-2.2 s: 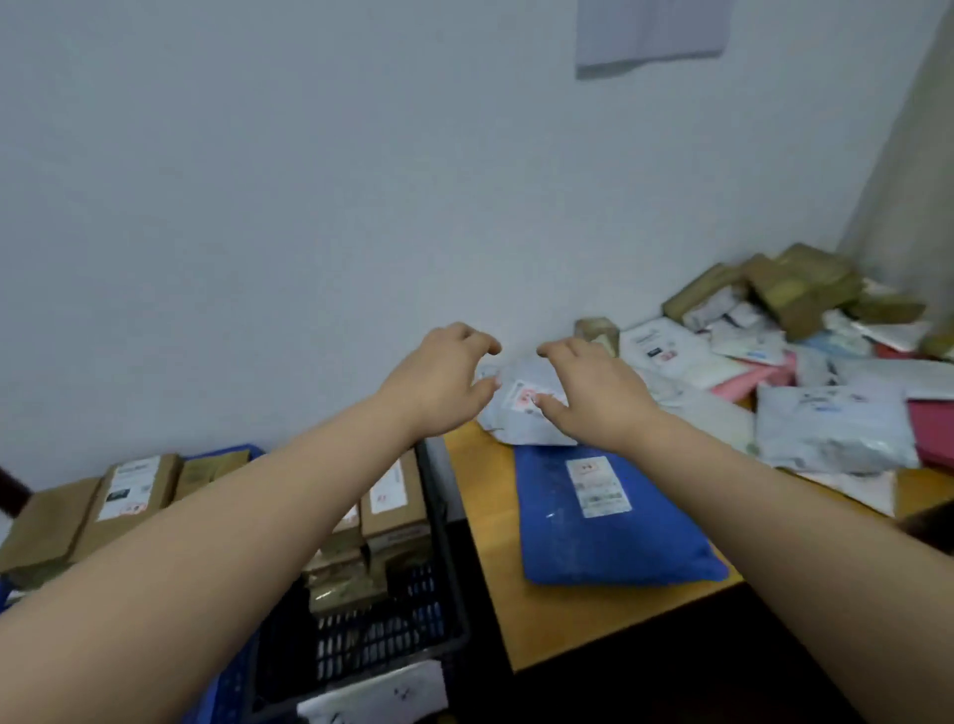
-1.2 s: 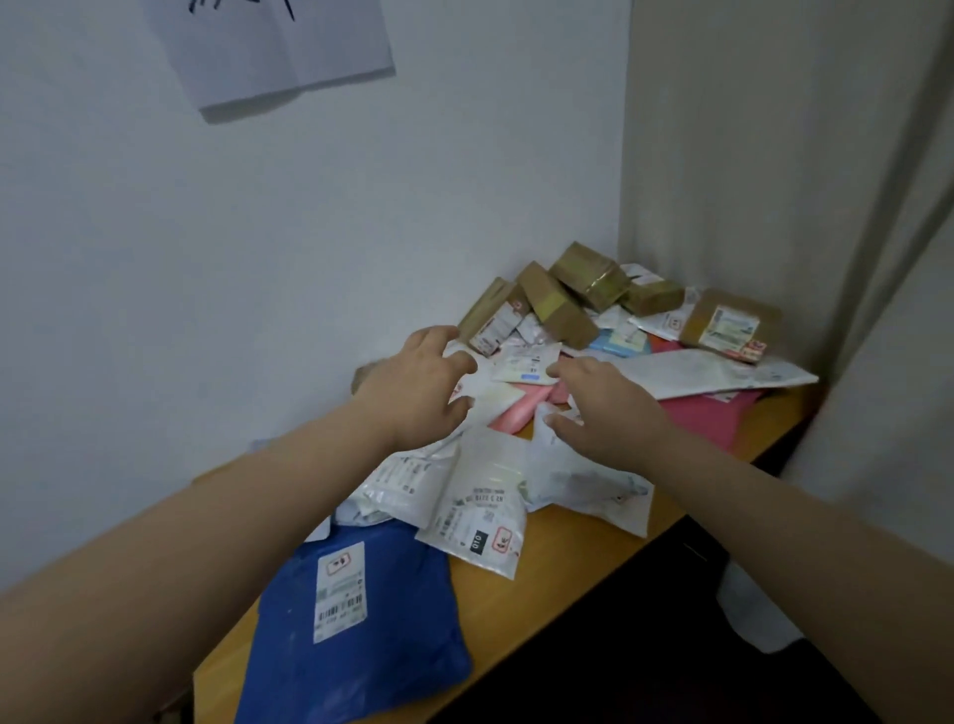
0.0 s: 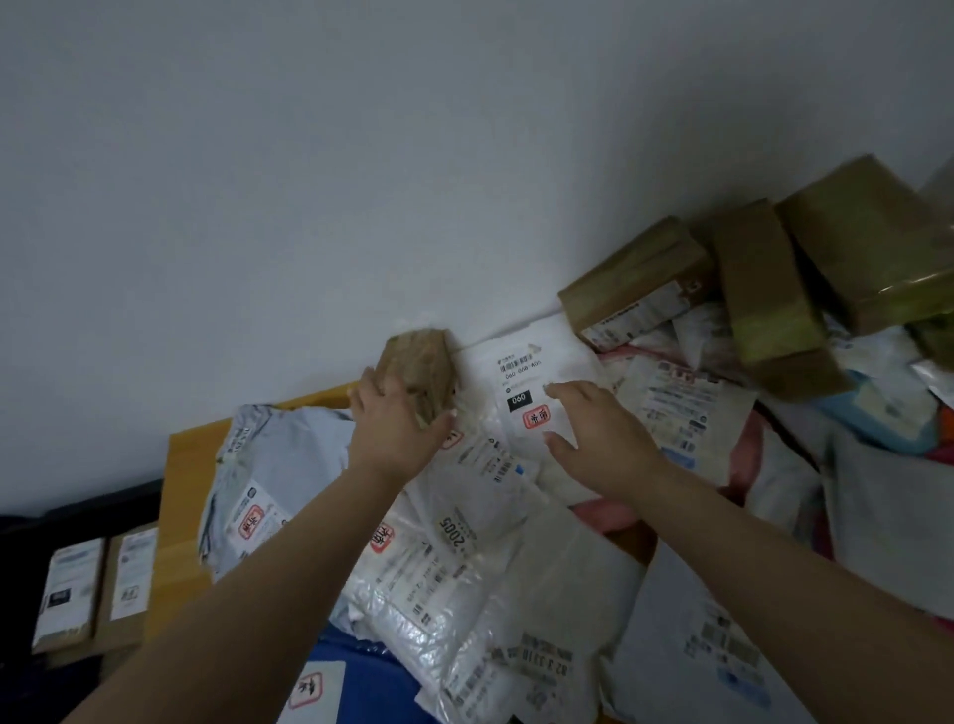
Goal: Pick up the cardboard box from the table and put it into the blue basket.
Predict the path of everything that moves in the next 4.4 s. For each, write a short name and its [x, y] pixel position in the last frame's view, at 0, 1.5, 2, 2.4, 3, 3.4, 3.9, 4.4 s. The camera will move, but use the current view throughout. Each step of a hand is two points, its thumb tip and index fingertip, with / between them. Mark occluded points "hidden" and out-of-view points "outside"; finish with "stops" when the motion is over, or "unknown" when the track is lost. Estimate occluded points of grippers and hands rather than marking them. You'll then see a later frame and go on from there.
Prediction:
small cardboard box labeled 3-4-3: [416, 372] [472, 468] [487, 623] outside outside outside outside outside
left hand: [451, 409]/[391, 369] [309, 553]/[304, 459] outside/[381, 611] outside outside outside outside outside
right hand: [544, 426]/[547, 384] [498, 527]/[485, 430] [513, 698]/[533, 571] outside outside outside outside outside

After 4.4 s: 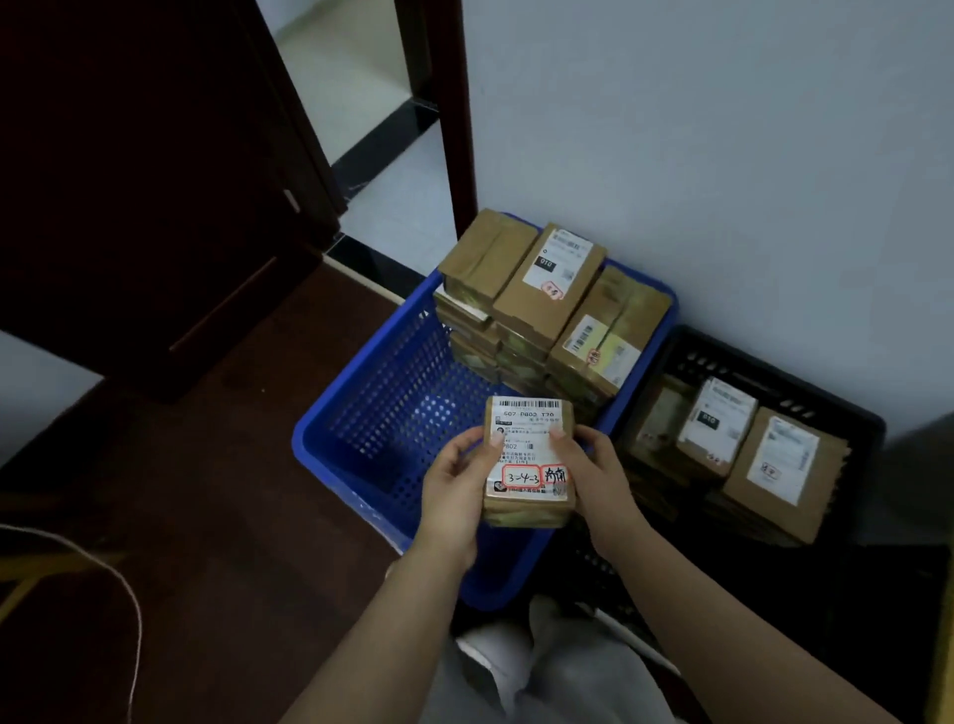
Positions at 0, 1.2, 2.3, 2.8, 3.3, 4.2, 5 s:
small cardboard box labeled 3-4-3: [528, 460] [608, 322] [602, 310] stops
left hand: [502, 441]/[495, 435] [486, 346]/[486, 345] [494, 390]/[505, 386] [616, 631]/[637, 614] outside unknown
right hand: [551, 427]/[564, 423] [610, 331]/[625, 347] [599, 401]/[631, 386] [675, 671]/[729, 650] outside unknown

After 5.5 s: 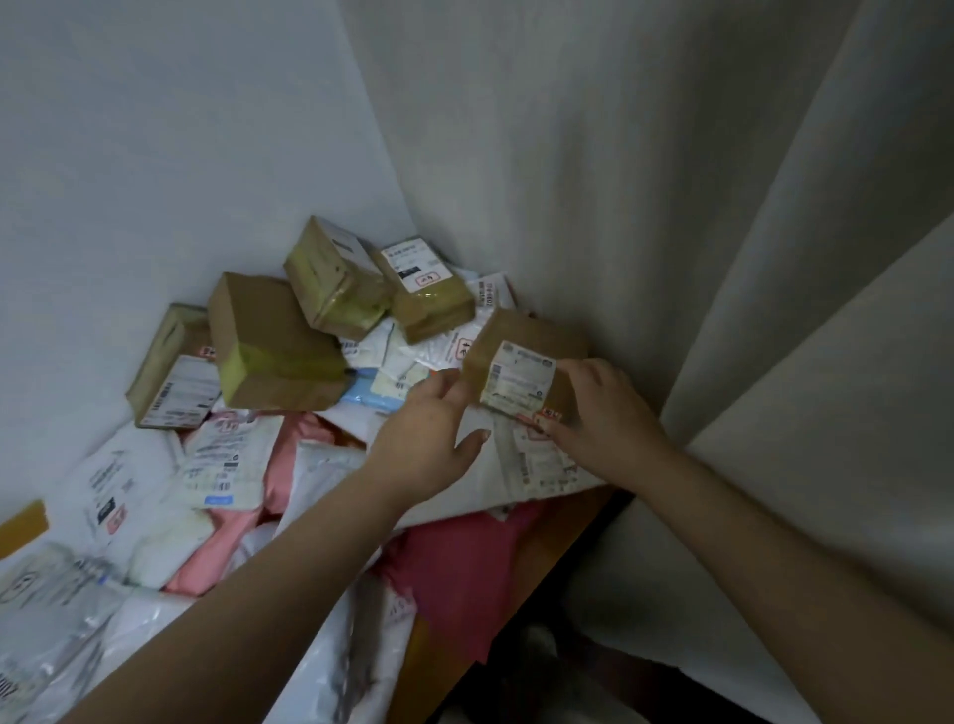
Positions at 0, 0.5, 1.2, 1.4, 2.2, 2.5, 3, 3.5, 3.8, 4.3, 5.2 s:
cardboard box with orange tape labeled 3-2-9: [523, 369] [516, 363] [335, 324] [236, 385] [42, 682] outside outside hidden hidden hidden hidden
left hand: [487, 429]/[477, 379] [484, 389]/[471, 332] [292, 342]/[296, 328] [199, 410]/[211, 377] outside outside outside unknown
right hand: [538, 420]/[559, 362] [528, 406]/[547, 307] [351, 339]/[358, 310] [255, 399]/[271, 366] [28, 630]/[128, 536] outside/[52, 668] outside unknown

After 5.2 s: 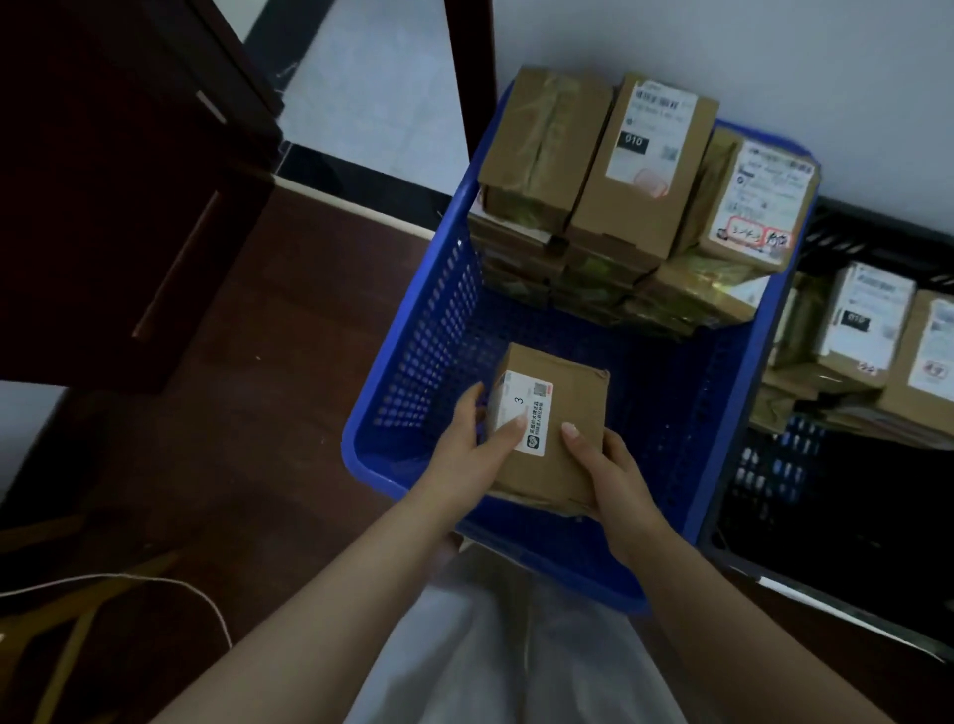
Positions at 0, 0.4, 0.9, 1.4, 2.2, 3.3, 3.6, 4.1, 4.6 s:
cardboard box with orange tape labeled 3-2-9: [547, 428] [533, 379] [508, 329] [499, 320] [510, 369] hidden hidden hidden hidden
left hand: [523, 411]/[484, 379] [504, 376]/[505, 365] [483, 346]/[481, 324] [483, 346]/[470, 318] [751, 299]/[750, 249] unknown
right hand: [565, 423]/[572, 418] [537, 380]/[546, 376] [510, 342]/[521, 337] [506, 344]/[527, 328] [767, 314]/[781, 304] unknown

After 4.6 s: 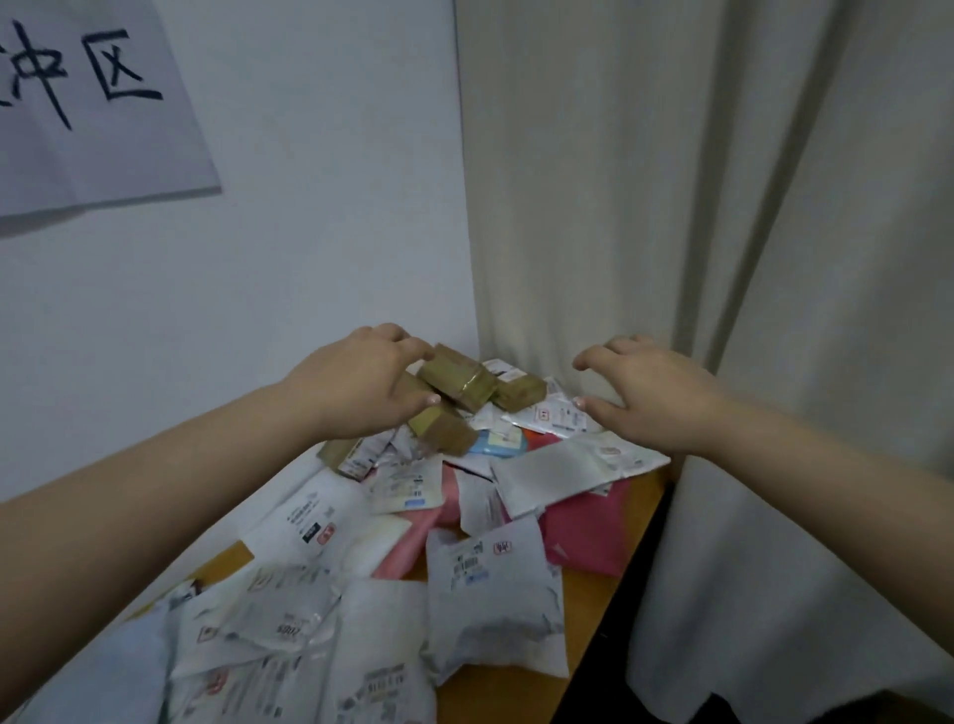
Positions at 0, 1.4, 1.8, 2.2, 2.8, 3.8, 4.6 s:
larger cardboard box with yellow tape and blue-white label: [437, 421] [435, 396] [432, 356] [441, 343] [470, 349] [505, 338] [348, 466]
left hand: [440, 393]/[435, 348] [440, 405]/[414, 411] [445, 389]/[409, 368] [466, 388]/[451, 346] [438, 366]/[403, 376] [518, 375]/[474, 337] [331, 497]/[278, 534]
right hand: [573, 391]/[574, 355] [476, 379]/[463, 359] [457, 357]/[455, 352] [447, 324]/[448, 345] [485, 321]/[470, 322] [516, 319]/[499, 336] [359, 443]/[348, 443]

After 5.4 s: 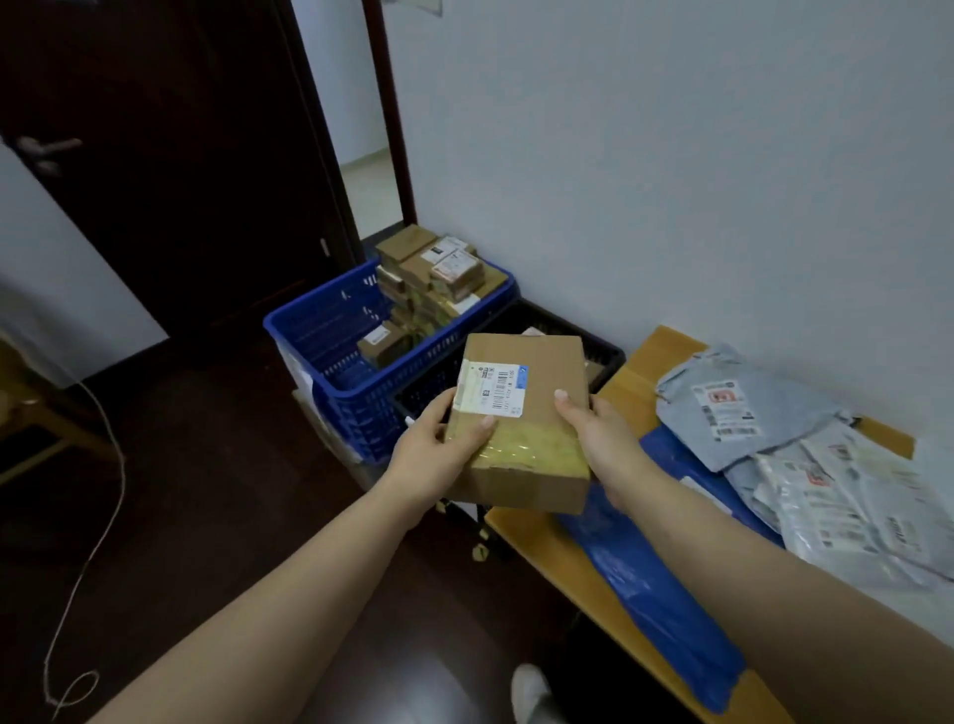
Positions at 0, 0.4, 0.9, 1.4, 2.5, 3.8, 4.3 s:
larger cardboard box with yellow tape and blue-white label: [520, 421] [440, 370] [377, 306] [362, 291] [383, 353] [396, 359] [391, 359]
left hand: [492, 411]/[471, 378] [413, 351]/[404, 335] [357, 284]/[354, 281] [345, 269]/[351, 270] [360, 328]/[359, 329] [372, 342]/[362, 316] [377, 343]/[370, 321]
right hand: [556, 387]/[558, 392] [467, 344]/[476, 356] [399, 288]/[408, 307] [382, 280]/[393, 303] [386, 344]/[401, 366] [386, 355]/[406, 366] [384, 365]/[403, 367]

